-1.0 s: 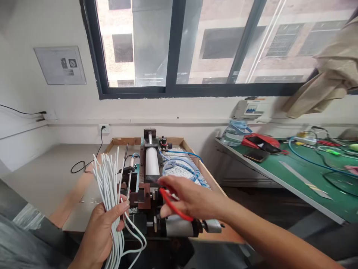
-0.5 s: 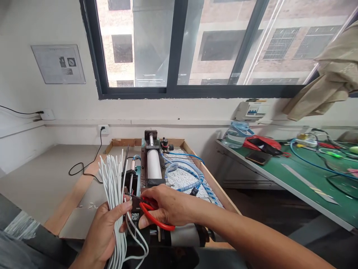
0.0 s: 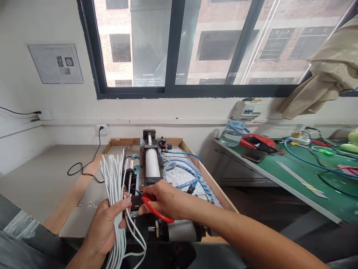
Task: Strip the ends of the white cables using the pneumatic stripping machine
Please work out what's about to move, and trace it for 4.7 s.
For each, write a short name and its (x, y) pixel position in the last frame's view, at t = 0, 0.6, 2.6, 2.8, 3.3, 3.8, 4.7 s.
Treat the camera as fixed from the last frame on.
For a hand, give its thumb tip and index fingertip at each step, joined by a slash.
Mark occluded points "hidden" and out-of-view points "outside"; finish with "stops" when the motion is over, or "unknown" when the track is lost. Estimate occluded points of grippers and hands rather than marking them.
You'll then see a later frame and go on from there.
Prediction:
bundle of white cables: (118, 211) (100, 262) (74, 262) (86, 266) outside outside outside
red-handled scissors: (151, 205) hidden (204, 210) stops
single white cable: (140, 235) outside (126, 248) (135, 267) outside outside hidden
left hand: (129, 199)/(130, 198) (120, 242)/(117, 233) (99, 253)/(94, 247) (105, 256)/(98, 245) outside outside (101, 260)/(103, 251)
right hand: (140, 210)/(149, 207) (209, 208)/(207, 206) (129, 244)/(122, 254) outside outside (150, 266)/outside unknown

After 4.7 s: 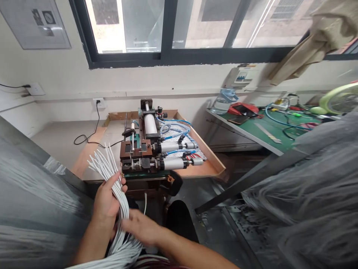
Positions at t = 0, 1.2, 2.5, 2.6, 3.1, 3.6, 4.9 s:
small bunch of stripped white cables: hidden (138, 177) (141, 180) (140, 179) (145, 181) (140, 179) (148, 185)
left hand: (122, 176)/(121, 174) (122, 184)/(123, 187) (128, 184)/(126, 184) (129, 184)/(127, 182) (123, 184)/(123, 186) (127, 184)/(126, 183) unknown

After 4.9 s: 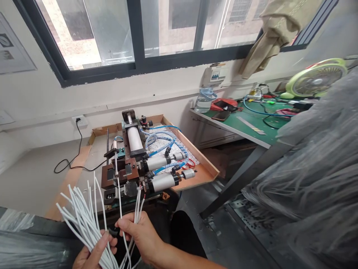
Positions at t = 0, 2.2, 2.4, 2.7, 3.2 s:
bundle of white cables: hidden hidden (92, 246) (90, 253) (99, 259)
small bunch of stripped white cables: (134, 223) (134, 219) (135, 223) (142, 248) (140, 266)
right hand: (120, 219)/(116, 227) (119, 216)/(116, 221) (122, 221)/(117, 227) (129, 254)/(123, 264) (131, 266)/outside

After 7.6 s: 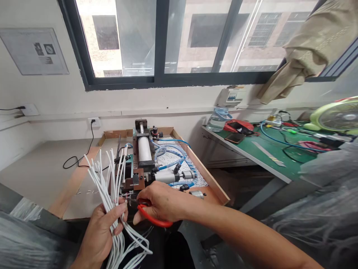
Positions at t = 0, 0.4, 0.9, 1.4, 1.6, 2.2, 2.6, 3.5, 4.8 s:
bundle of white cables: (114, 215) (100, 219) (95, 236) (85, 237) (81, 234) (79, 233) (86, 235) (98, 247) (98, 244)
red-handled scissors: (148, 212) (226, 219) (198, 191) (182, 176) stops
single white cable: hidden hidden hidden (124, 230) (124, 222) (123, 217) (120, 226) hidden hidden
bunch of stripped white cables: hidden hidden hidden hidden hidden hidden hidden (119, 225) (131, 226)
left hand: (124, 204)/(124, 203) (113, 209)/(113, 201) (111, 222)/(110, 220) (99, 221)/(97, 221) (95, 221)/(93, 220) (94, 221)/(89, 221) (101, 220)/(98, 220) (109, 236)/(110, 232) (110, 234)/(107, 229)
right hand: (137, 217)/(146, 210) (211, 222)/(218, 224) (179, 207)/(176, 208) (125, 234)/(120, 242) (125, 216)/(120, 222) (123, 211)/(119, 216) (122, 227)/(118, 236) (118, 222)/(112, 228) (124, 212)/(119, 216)

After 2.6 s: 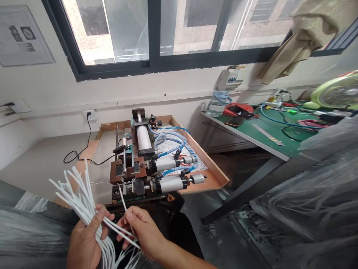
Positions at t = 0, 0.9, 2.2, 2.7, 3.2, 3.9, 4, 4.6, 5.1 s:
bundle of white cables: (94, 223) (107, 232) (107, 229) (107, 229) (106, 228) (106, 231) (107, 232) (106, 231) (106, 225)
bunch of stripped white cables: hidden (126, 211) (137, 211) (136, 212) (138, 209) (141, 218) (141, 216) (140, 217) (139, 209)
left hand: (108, 208)/(104, 208) (116, 222)/(117, 218) (117, 220)/(114, 216) (117, 219)/(117, 214) (115, 216)/(114, 213) (115, 220)/(116, 216) (116, 221)/(116, 219) (116, 221)/(117, 220) (114, 215)/(112, 213)
right hand: (128, 212)/(125, 221) (124, 209)/(119, 214) (129, 199)/(125, 203) (122, 209)/(120, 214) (129, 196)/(127, 201) (130, 209)/(127, 216) (130, 207)/(127, 215) (128, 208)/(125, 211) (130, 200)/(129, 203)

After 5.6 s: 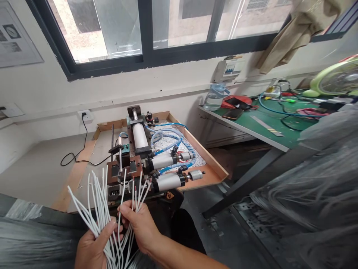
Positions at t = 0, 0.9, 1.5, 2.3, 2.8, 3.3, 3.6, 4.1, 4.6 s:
bundle of white cables: (105, 232) (104, 231) (103, 229) (103, 232) (102, 235) (103, 236) (102, 233) (102, 236) (99, 237)
left hand: (115, 220)/(115, 219) (112, 220)/(115, 218) (111, 218)/(112, 215) (110, 221)/(112, 216) (111, 222)/(111, 221) (113, 224)/(112, 222) (108, 222)/(112, 218) (112, 224)/(114, 223) (110, 225)/(109, 223)
right hand: (122, 207)/(122, 212) (125, 207)/(123, 213) (127, 199)/(125, 205) (125, 198)/(121, 205) (125, 210)/(123, 214) (117, 213)/(117, 216) (124, 209)/(124, 215) (116, 211)/(117, 213) (123, 207)/(122, 213)

